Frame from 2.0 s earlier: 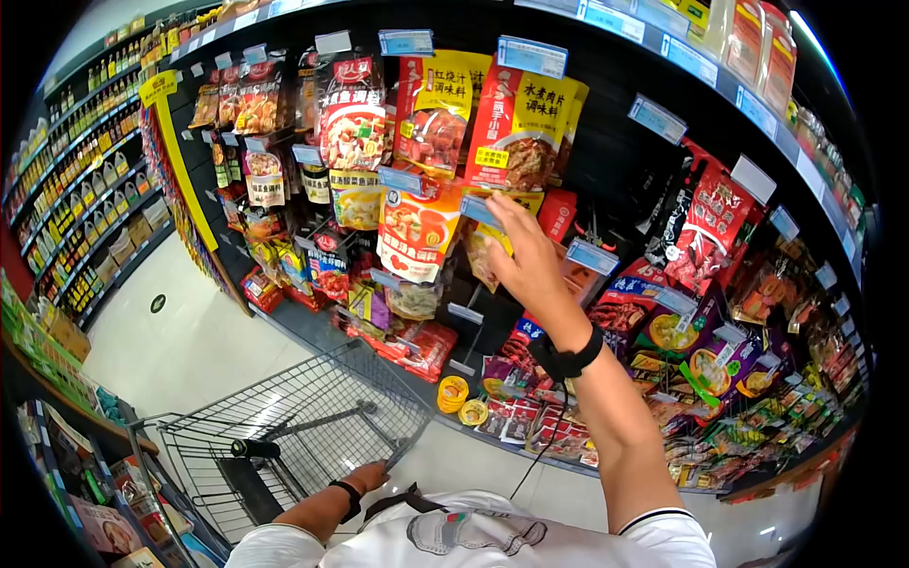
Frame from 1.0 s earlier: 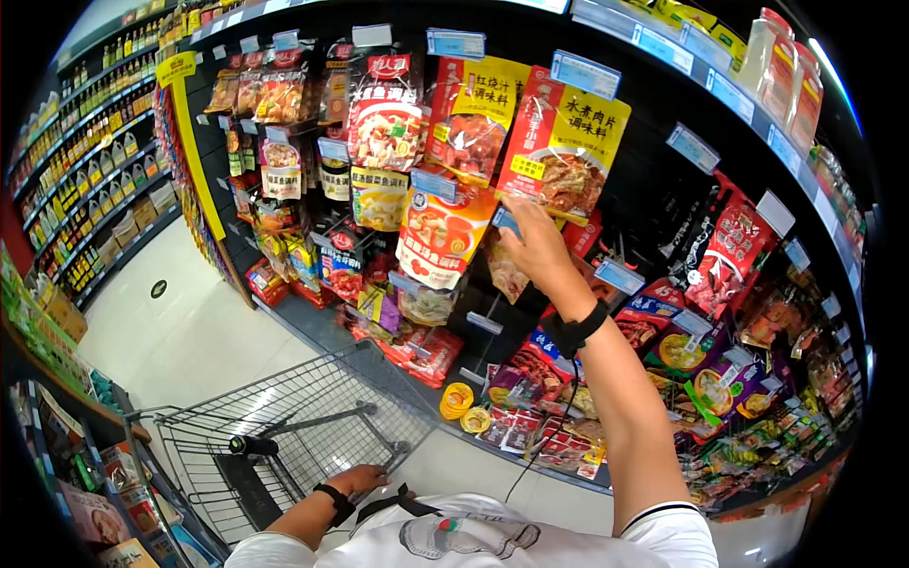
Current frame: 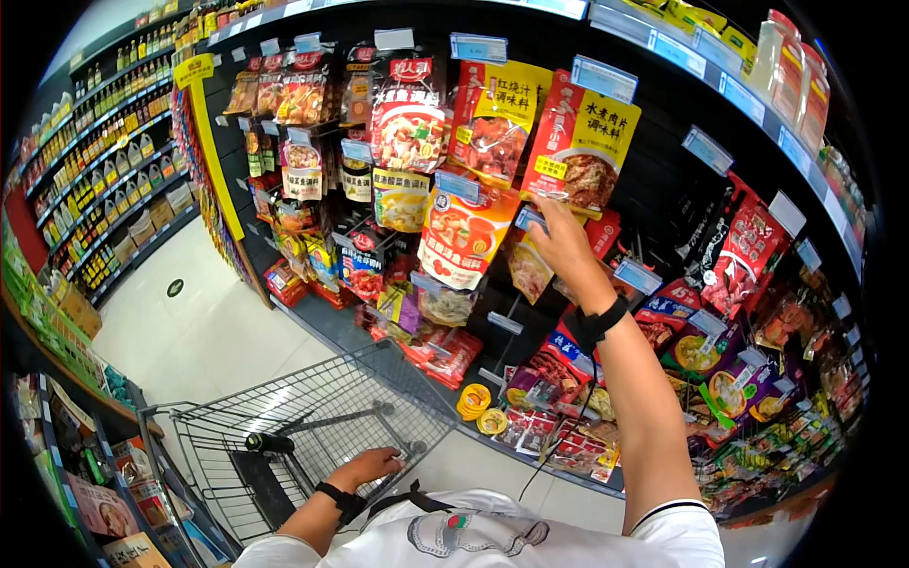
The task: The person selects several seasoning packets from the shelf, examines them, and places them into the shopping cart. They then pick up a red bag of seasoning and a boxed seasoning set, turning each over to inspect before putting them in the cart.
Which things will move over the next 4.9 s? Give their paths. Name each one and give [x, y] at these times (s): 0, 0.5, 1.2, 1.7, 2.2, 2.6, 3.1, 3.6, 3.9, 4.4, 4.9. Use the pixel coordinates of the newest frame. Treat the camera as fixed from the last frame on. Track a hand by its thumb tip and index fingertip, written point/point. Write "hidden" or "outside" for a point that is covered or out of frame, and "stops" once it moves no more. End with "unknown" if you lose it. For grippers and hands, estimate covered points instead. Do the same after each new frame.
metal shopping cart: [310, 437] [311, 441] [306, 441] [299, 432] [295, 430] [301, 427] [310, 430] [293, 414] [283, 404] [272, 387] [297, 345]
left hand: [403, 464]/[396, 455] [378, 504]/[375, 493] [356, 517]/[367, 499] [350, 501]/[357, 485] [337, 493]/[347, 478] [341, 490]/[339, 486] [345, 485]/[336, 481] [319, 475]/[313, 472] [300, 470]/[296, 466] [310, 456]/[308, 457] [370, 261]/[374, 254]
right hand: [534, 224]/[537, 195] [535, 224]/[538, 197] [534, 227]/[536, 200] [535, 231]/[536, 204] [551, 239]/[551, 213] [562, 245]/[562, 217] [530, 289]/[524, 268] [476, 294]/[471, 277] [449, 308]/[444, 293] [432, 326]/[431, 309] [461, 319]/[462, 302]

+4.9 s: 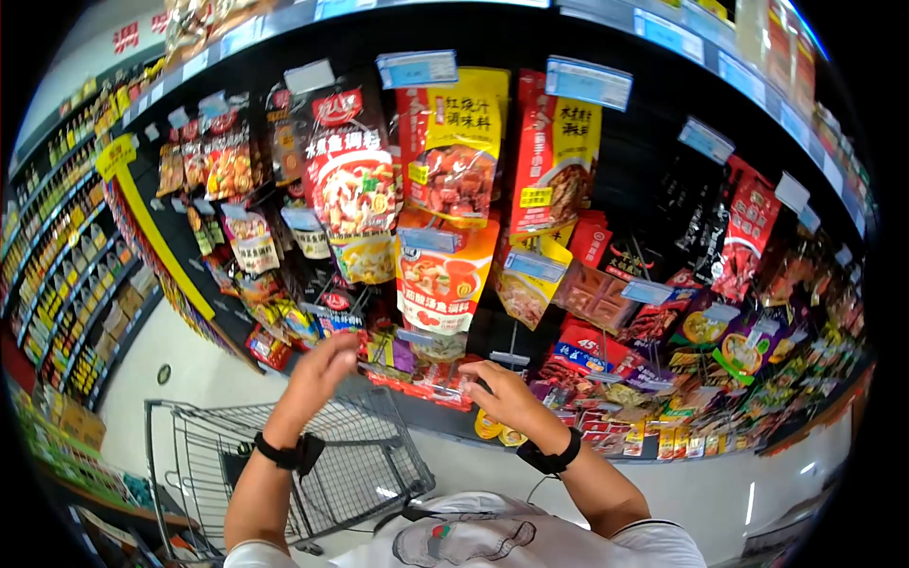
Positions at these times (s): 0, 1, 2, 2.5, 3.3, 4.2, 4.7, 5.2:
red and yellow braising sauce packet: [450, 146] [457, 146] [456, 146] [455, 141] [451, 144] [448, 150] [433, 158] [414, 160]
left hand: [353, 358]/[355, 344] [465, 149]/[421, 114] [455, 129]/[418, 100] [445, 114]/[415, 99] [422, 137]/[400, 122] [408, 140]/[409, 146] [387, 141]/[395, 145] [363, 142]/[374, 146]
right hand: [468, 388]/[464, 369] [560, 394]/[555, 378] [486, 153]/[488, 123] [484, 121]/[499, 103] [480, 112]/[490, 116] [488, 96]/[479, 96] [483, 108]/[475, 107] [502, 79]/[501, 89]

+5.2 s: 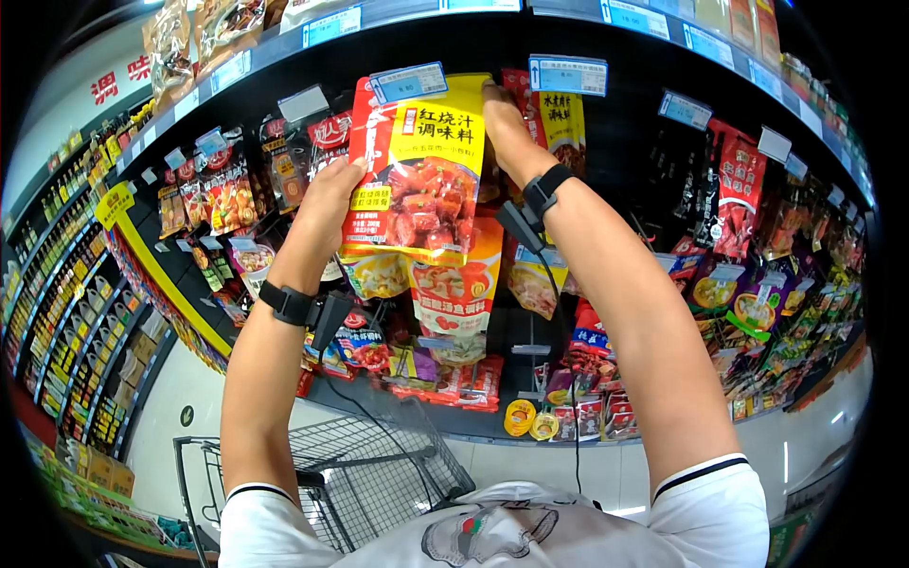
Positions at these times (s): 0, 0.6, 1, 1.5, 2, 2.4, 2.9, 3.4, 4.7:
red and yellow braising sauce packet: [415, 170] [382, 219] [366, 253] [367, 258] [360, 262] [357, 265] [360, 268] [369, 281] [364, 315]
red and yellow braising sauce packet: hidden [451, 126] [445, 132] [446, 132] [446, 136] [448, 138] [446, 137] [446, 143] [457, 150]
left hand: [367, 159]/[377, 161] [330, 198]/[341, 198] [314, 229]/[324, 228] [310, 240]/[322, 237] [303, 249]/[317, 244] [299, 254]/[312, 248] [304, 258]/[319, 252] [311, 268]/[326, 263] [299, 306]/[317, 293]
right hand: [486, 82]/[485, 92] [466, 110]/[482, 102] [460, 107]/[471, 103] [462, 103]/[482, 103] [465, 87]/[480, 92] [470, 85]/[478, 92] [462, 90]/[477, 93] [469, 104]/[468, 105] [475, 82]/[470, 87]

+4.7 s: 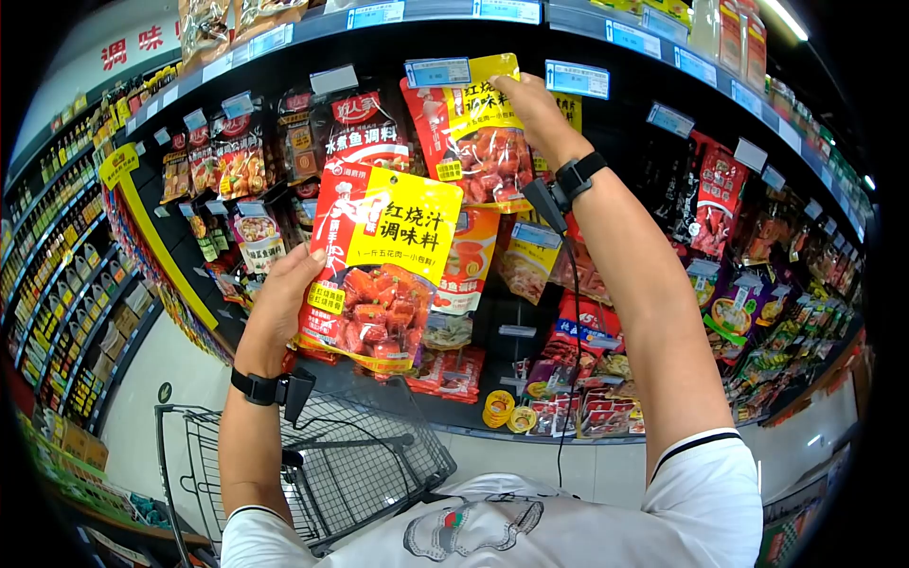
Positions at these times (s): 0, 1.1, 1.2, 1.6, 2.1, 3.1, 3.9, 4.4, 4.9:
red and yellow braising sauce packet: [379, 267] [437, 245] [453, 244] [468, 295] [472, 356] [389, 441] [310, 457] stops
red and yellow braising sauce packet: [472, 135] [524, 192] [534, 211] [542, 288] [481, 358] [392, 441] [312, 457] stops
left hand: [321, 251]/[336, 244] [371, 241]/[387, 226] [387, 245]/[403, 230] [420, 303]/[427, 302] [436, 363]/[442, 362] [345, 442]/[334, 427] [292, 451]/[291, 451] [279, 458]/[278, 463] [281, 457]/[278, 460]
right hand: [494, 79]/[488, 83] [554, 121]/[538, 125] [552, 143]/[532, 146] [528, 232]/[503, 229] [517, 289]/[494, 291] [367, 421]/[366, 423] [404, 444]/[406, 439] [400, 452]/[399, 452] [399, 453]/[400, 455]

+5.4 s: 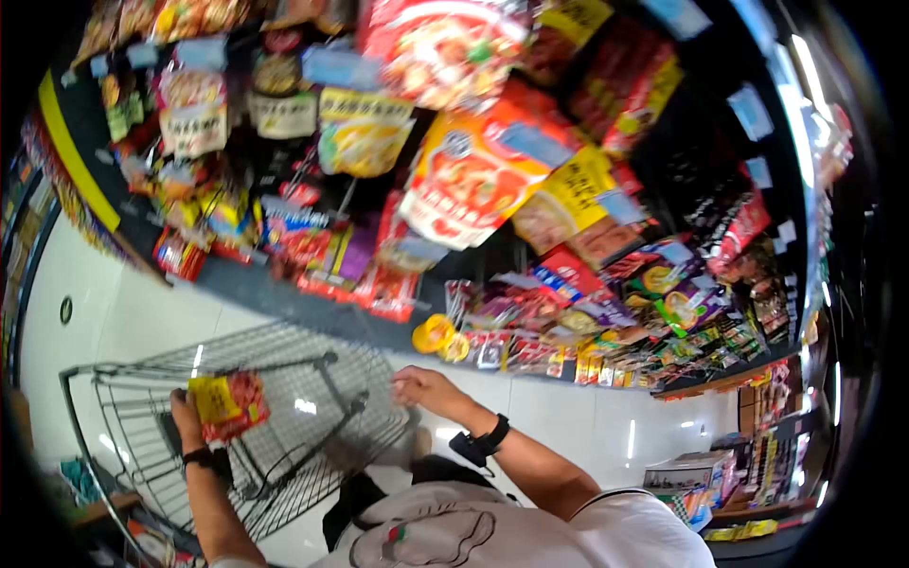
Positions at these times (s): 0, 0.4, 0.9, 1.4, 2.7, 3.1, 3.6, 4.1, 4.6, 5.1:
red and yellow braising sauce packet: [229, 403] [272, 437] stops
red and yellow braising sauce packet: [232, 406] [275, 441] stops
bunch of red and yellow boiled pork seasoning packets: [625, 88] [625, 88] [616, 95] [588, 80] [582, 81] [597, 86] [601, 86] [616, 96] [635, 112] [631, 123]
left hand: [191, 387]/[187, 384] [344, 300]/[333, 285] [695, 127]/[655, 100] [665, 84]/[633, 71] [636, 68]/[617, 67] [652, 82]/[627, 64] [646, 90]/[640, 76] [663, 107]/[660, 94] [699, 117]/[693, 113] [705, 131]/[696, 121]
right hand: [401, 384]/[393, 380] [518, 337]/[498, 334] [653, 335]/[640, 329] [651, 353]/[640, 349] [635, 343]/[623, 340] [631, 342]/[617, 341] [626, 349]/[611, 348] [624, 352]/[610, 353] [668, 332]/[654, 330] [729, 276]/[715, 260]

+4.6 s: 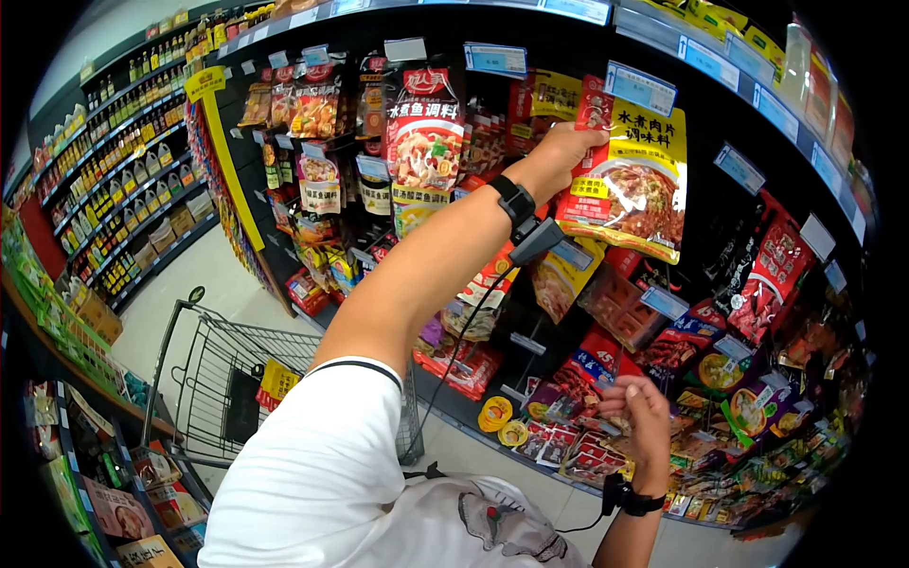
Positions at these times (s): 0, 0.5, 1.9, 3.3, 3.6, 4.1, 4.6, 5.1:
bunch of red and yellow boiled pork seasoning packets: [626, 170] [632, 183] [633, 191] [522, 396] [499, 397] [397, 401] [346, 411] [324, 409]
left hand: [607, 134]/[612, 136] [604, 143]/[610, 141] [600, 144]/[606, 144] [499, 378]/[501, 367] [461, 376]/[458, 359] [344, 363]/[338, 322] [321, 396]/[319, 371] [299, 399]/[297, 392]
right hand: [633, 386]/[618, 384] [710, 307]/[694, 293] [698, 206]/[682, 206] [564, 378]/[554, 369] [537, 381]/[529, 372] [429, 385]/[425, 373] [371, 395]/[372, 388] [338, 395]/[349, 388]

